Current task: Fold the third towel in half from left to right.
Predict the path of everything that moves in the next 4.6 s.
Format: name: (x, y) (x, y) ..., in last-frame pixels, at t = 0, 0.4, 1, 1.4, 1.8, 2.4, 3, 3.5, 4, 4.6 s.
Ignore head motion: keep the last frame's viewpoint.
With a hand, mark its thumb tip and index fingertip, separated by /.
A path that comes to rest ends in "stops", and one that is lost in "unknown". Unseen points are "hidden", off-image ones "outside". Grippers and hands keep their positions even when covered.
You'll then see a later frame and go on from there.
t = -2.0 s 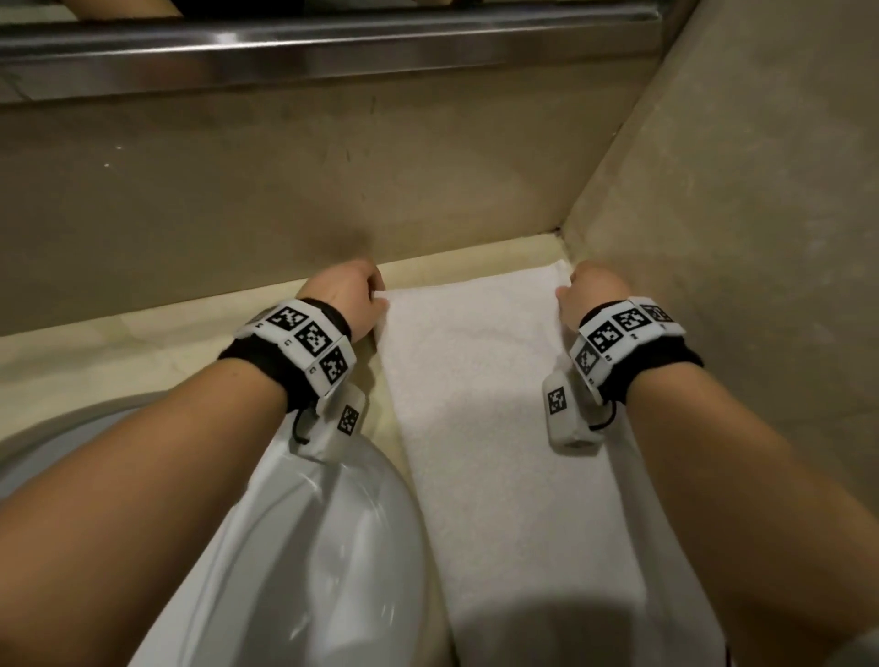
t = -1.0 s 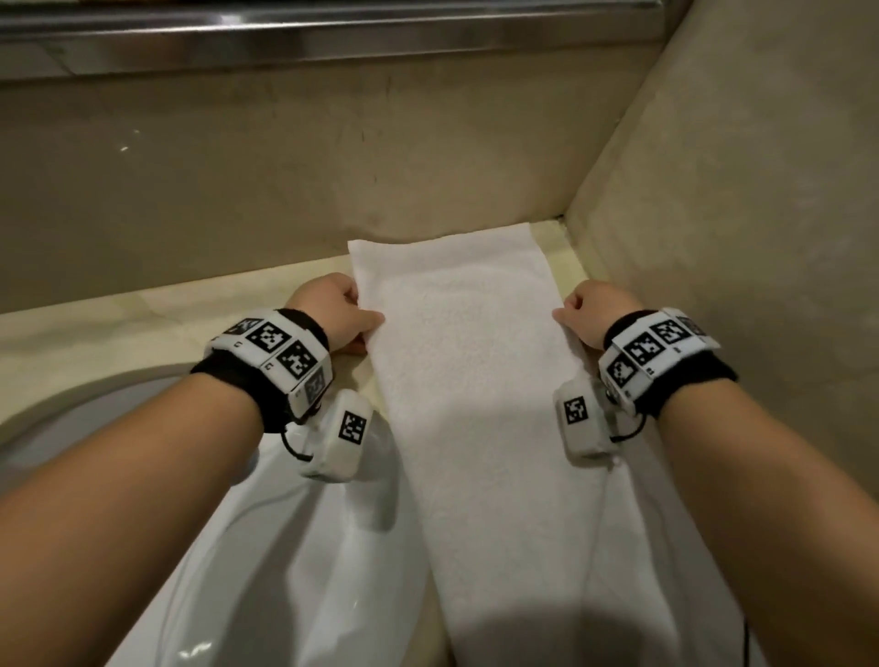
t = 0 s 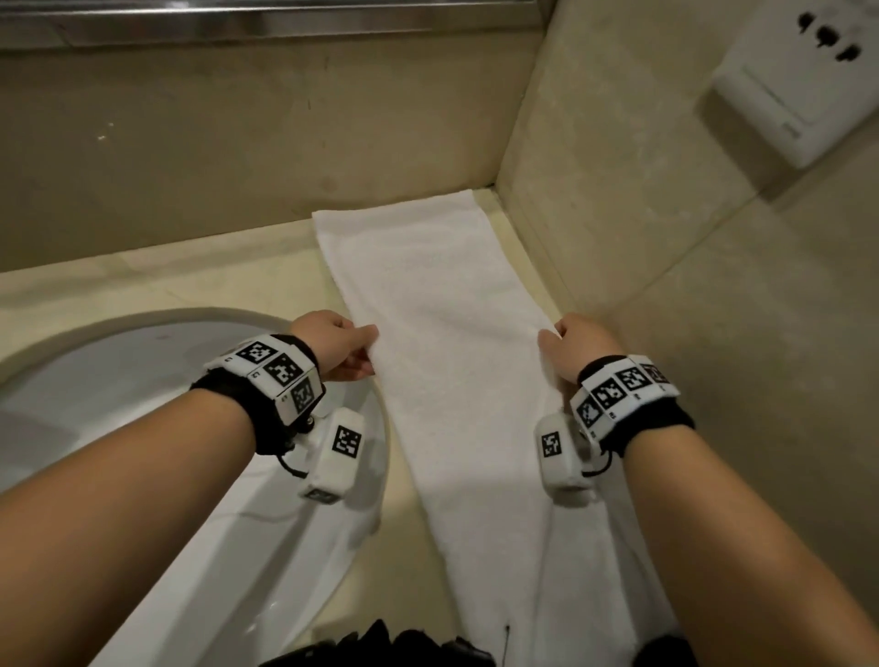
white terry towel: (474, 433) (464, 411) (469, 417) (489, 437) (466, 444) (463, 463) (478, 466) (492, 497) (500, 504) (494, 457)
left hand: (376, 330)/(364, 344) (369, 305)/(355, 323) (392, 342)/(374, 350) (423, 410)/(404, 417) (378, 411)/(367, 422) (388, 454)/(369, 466) (422, 535)/(416, 529) (421, 586)/(417, 597) (436, 603)/(425, 639) (422, 484)/(413, 498)
right hand: (546, 333)/(554, 339) (510, 289)/(528, 292) (579, 378)/(544, 374) (571, 366)/(581, 375) (568, 455)/(555, 433) (541, 435)/(552, 443) (587, 540)/(565, 514) (665, 526)/(640, 538) (654, 560)/(653, 578) (598, 468)/(611, 471)

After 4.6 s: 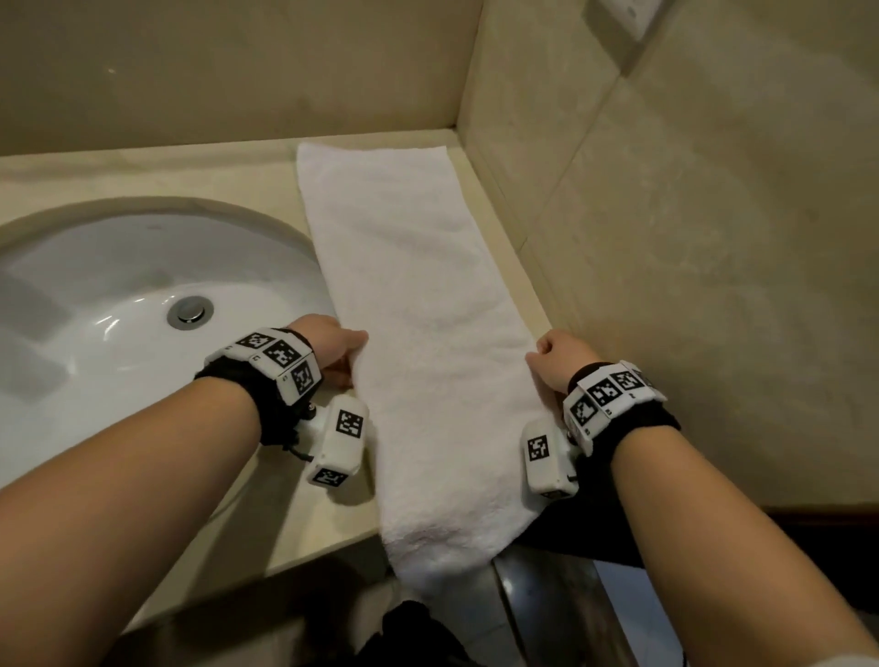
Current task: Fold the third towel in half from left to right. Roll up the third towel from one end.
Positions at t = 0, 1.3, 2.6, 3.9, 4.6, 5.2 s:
white terry towel: (437, 337) (446, 353) (441, 363) (434, 337) (408, 266) (408, 275)
left hand: (369, 338)/(360, 347) (419, 579)/(397, 533) (340, 428)/(341, 430) (335, 226)/(333, 231) (319, 131)/(303, 121) (302, 122)/(292, 124)
right hand: (526, 352)/(537, 354) (550, 478)/(547, 477) (485, 343)/(484, 316) (452, 216)/(449, 218) (427, 117)/(436, 113) (423, 117)/(430, 110)

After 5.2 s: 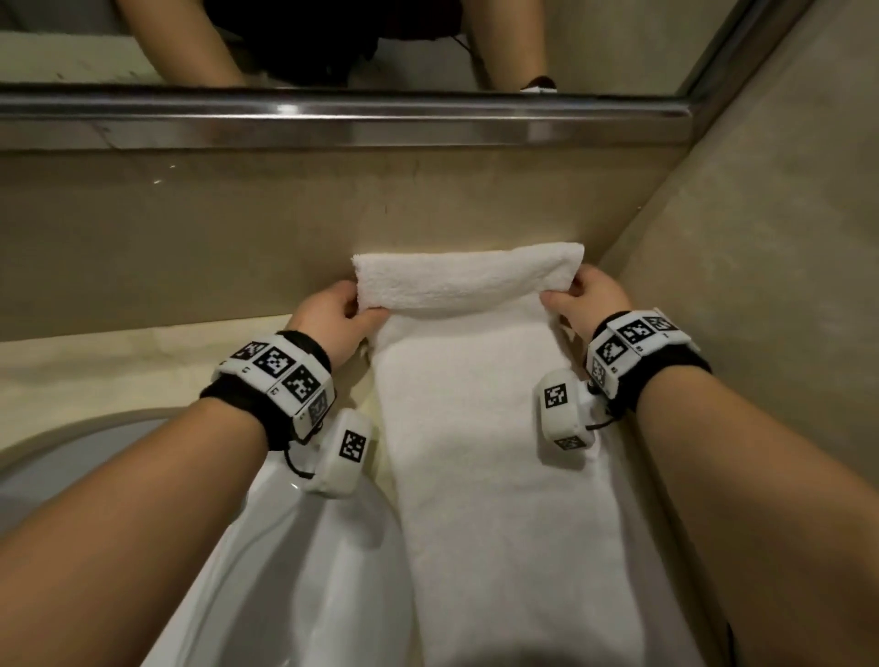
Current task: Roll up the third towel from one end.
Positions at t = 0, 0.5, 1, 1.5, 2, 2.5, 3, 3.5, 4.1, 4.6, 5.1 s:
white terry towel: (494, 474) (514, 504) (514, 504) (525, 509) (485, 489) (483, 493) (482, 460) (482, 452) (474, 435) (475, 427) (477, 444)
left hand: (386, 303)/(372, 292) (383, 387)/(366, 349) outside outside outside outside outside outside outside/(402, 659) outside/(404, 617) outside/(439, 634)
right hand: (543, 287)/(551, 269) (585, 332)/(586, 313) outside outside outside outside outside outside outside/(526, 662) outside/(536, 634) outside/(524, 619)

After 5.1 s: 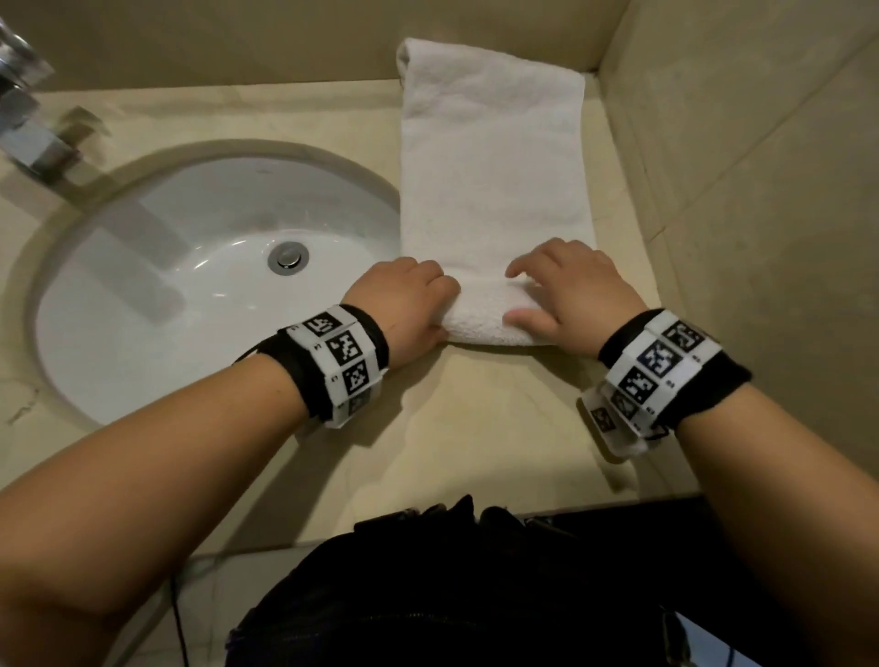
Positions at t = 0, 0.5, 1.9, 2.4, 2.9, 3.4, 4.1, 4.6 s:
white terry towel: (494, 234) (495, 251) (487, 264) (492, 270) (487, 289) (483, 299) (467, 327) (469, 318)
left hand: (448, 326)/(449, 285) (463, 333)/(446, 298) (471, 319)/(450, 282) (461, 321)/(456, 281) (457, 335)/(455, 268) (457, 340)/(458, 296) (423, 363)/(448, 295) (390, 357)/(416, 287)
right hand: (505, 315)/(511, 274) (516, 319)/(516, 299) (520, 340)/(522, 280) (521, 330)/(524, 277) (510, 326)/(523, 268) (512, 305)/(516, 257) (488, 351)/(478, 292) (523, 366)/(511, 271)

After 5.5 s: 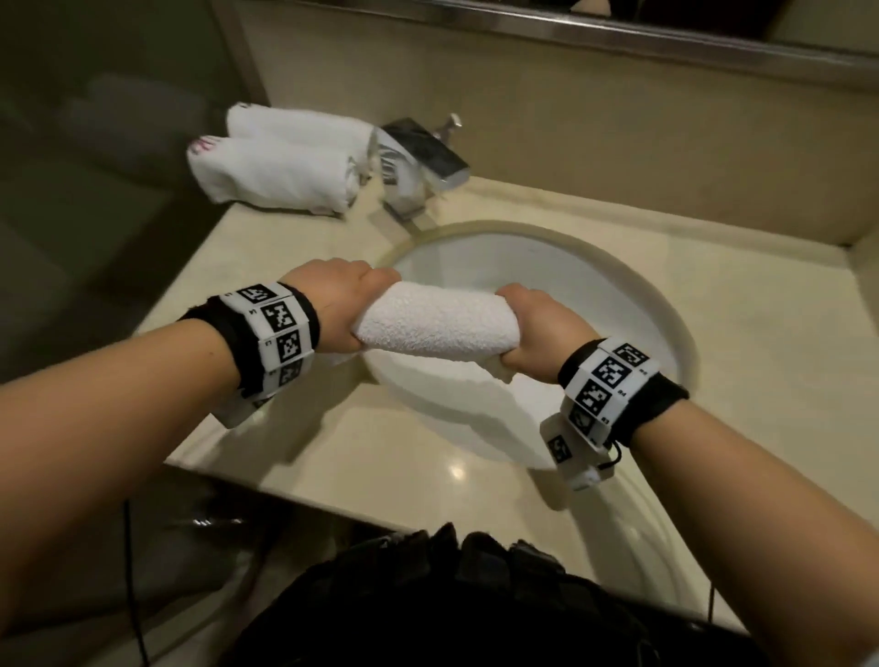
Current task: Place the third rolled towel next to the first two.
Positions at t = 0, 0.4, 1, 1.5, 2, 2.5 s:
white terry towel: (437, 323) (279, 225) (259, 221) (255, 217) (252, 205) (270, 188)
left hand: (376, 345)/(395, 282) (232, 232)/(256, 193) (223, 237)/(246, 182) (212, 222)/(230, 169) (208, 196)/(214, 163) (224, 179)/(230, 154)
right hand: (500, 363)/(489, 310) (337, 267)/(343, 225) (312, 173)/(344, 171) (336, 153)/(368, 161) (295, 231)/(292, 180) (313, 212)/(309, 167)

